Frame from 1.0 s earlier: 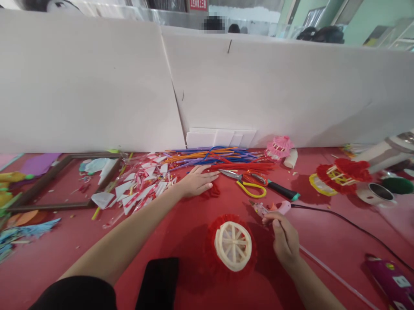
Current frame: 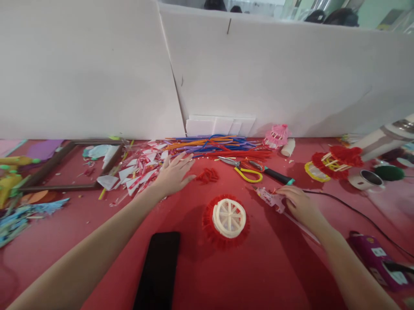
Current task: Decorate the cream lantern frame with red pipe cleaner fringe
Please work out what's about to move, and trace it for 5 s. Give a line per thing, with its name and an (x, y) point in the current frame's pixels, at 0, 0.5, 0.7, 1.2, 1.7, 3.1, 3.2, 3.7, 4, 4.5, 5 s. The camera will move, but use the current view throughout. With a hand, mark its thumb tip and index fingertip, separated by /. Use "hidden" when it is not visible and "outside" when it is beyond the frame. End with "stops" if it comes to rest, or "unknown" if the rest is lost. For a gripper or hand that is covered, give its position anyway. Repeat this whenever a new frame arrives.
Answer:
cream lantern frame with red fringe: (227, 220) (227, 220) (227, 220) (227, 220) (227, 220) (225, 218) (225, 216) (215, 204) (213, 197) (211, 194) (211, 191)
bunch of red pipe cleaners: (243, 154) (243, 154) (243, 154) (243, 154) (231, 152) (298, 63) (265, 85) (235, 151) (234, 147) (230, 148) (235, 127)
left hand: (194, 176)/(197, 163) (215, 176)/(223, 171) (208, 168)/(214, 164) (205, 164)/(208, 158) (239, 247)/(227, 181) (228, 234)/(216, 193) (227, 231)/(216, 191) (215, 214)/(205, 187) (211, 206)/(202, 180) (210, 202)/(196, 179) (214, 202)/(202, 174)
right hand: (289, 200)/(276, 194) (276, 169)/(269, 168) (247, 154)/(246, 153) (225, 151)/(226, 146) (225, 151)/(226, 146) (282, 83)/(277, 79) (263, 98)/(261, 96) (229, 156)/(229, 151) (230, 151)/(230, 144) (231, 152)/(231, 146) (236, 134)/(234, 132)

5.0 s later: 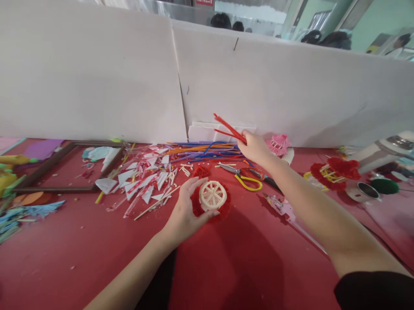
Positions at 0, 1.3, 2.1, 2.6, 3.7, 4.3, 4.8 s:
cream lantern frame with red fringe: (212, 199) (213, 188) stops
bunch of red pipe cleaners: (241, 138) (240, 263) (218, 258) (217, 251) (205, 255) (205, 269) (204, 271)
left hand: (214, 209)/(204, 181) (241, 235)/(244, 240) (233, 237)/(232, 252) (230, 230)/(226, 251) (232, 237)/(225, 249) (231, 229)/(229, 237) (232, 231)/(231, 241)
right hand: (238, 142)/(236, 140) (235, 237)/(233, 257) (240, 234)/(236, 228) (241, 229)/(235, 218) (243, 220)/(237, 209) (231, 226)/(232, 228) (234, 224)/(237, 212)

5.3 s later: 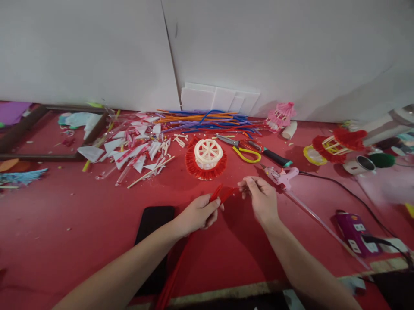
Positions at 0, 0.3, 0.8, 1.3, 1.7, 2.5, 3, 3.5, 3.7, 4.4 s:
bunch of red pipe cleaners: (195, 232) (196, 233) (195, 234) (198, 237) (197, 238) (199, 239) (195, 240) (197, 240) (197, 241) (199, 245)
left hand: (223, 199)/(221, 210) (224, 201)/(221, 211) (224, 199)/(222, 210) (225, 201)/(228, 211) (224, 202)/(230, 213) (226, 202)/(231, 219) (226, 198)/(222, 215) (226, 199)/(227, 217) (227, 202)/(227, 220) (230, 208)/(224, 237)
right hand: (246, 178)/(241, 182) (233, 187)/(233, 190) (237, 186)/(236, 178) (230, 192)/(229, 191) (226, 197)/(226, 195) (225, 198)/(222, 195) (229, 194)/(225, 186) (227, 196)/(224, 193) (226, 197)/(223, 191) (223, 202)/(223, 197)

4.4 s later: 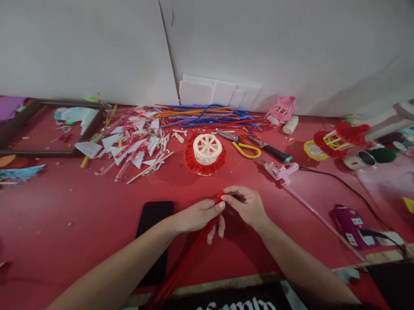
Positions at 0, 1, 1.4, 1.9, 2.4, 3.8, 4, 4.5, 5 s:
bunch of red pipe cleaners: (198, 239) (197, 240) (195, 239) (194, 236) (194, 235) (192, 237) (193, 231) (184, 185) (171, 163)
left hand: (229, 204)/(223, 231) (228, 202)/(220, 234) (228, 199)/(219, 219) (227, 197)/(224, 207) (224, 194)/(226, 205) (224, 197)/(220, 198) (224, 200)/(220, 198) (204, 177)/(206, 177) (185, 157)/(188, 157)
right hand: (222, 197)/(221, 193) (222, 197)/(220, 191) (225, 193)/(223, 192) (228, 188)/(226, 187) (231, 188)/(226, 179) (234, 185)/(232, 189) (238, 181)/(236, 186) (222, 149)/(222, 151) (195, 131)/(202, 136)

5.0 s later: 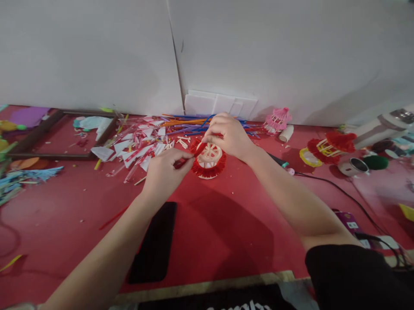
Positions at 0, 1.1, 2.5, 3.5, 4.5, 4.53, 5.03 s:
bunch of red pipe cleaners: (177, 165) (174, 165) (177, 165) (186, 219) (185, 216) (185, 215) (189, 220)
left hand: (190, 160)/(193, 161) (187, 160)/(191, 158) (189, 162)/(191, 162) (213, 210)/(216, 215) (205, 190)/(200, 195) (204, 190)/(199, 195) (209, 189)/(204, 192)
right hand: (199, 138)/(205, 142) (201, 139)/(208, 145) (198, 137)/(206, 145) (227, 183)/(233, 189) (213, 162)/(208, 161) (217, 160)/(212, 160) (242, 153)/(245, 146)

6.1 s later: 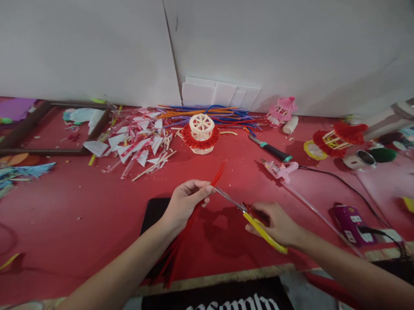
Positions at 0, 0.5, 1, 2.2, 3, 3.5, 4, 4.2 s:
bunch of red pipe cleaners: (191, 222) (189, 226) (190, 230) (185, 241) (184, 242) (182, 243) stops
yellow-handled scissors: (252, 220) (253, 221) (255, 226) (252, 216) (252, 215) (248, 213) stops
left hand: (215, 189)/(207, 189) (217, 192)/(202, 193) (221, 195)/(205, 195) (216, 201)/(215, 206) (214, 202)/(214, 207) (213, 202)/(214, 207) (215, 200)/(214, 205) (215, 199)/(215, 204)
right hand: (242, 228)/(259, 224) (243, 229)/(260, 227) (243, 232)/(260, 233) (241, 225)/(266, 233) (242, 224)/(266, 233) (238, 221)/(262, 234) (246, 223)/(257, 229) (246, 224)/(260, 230)

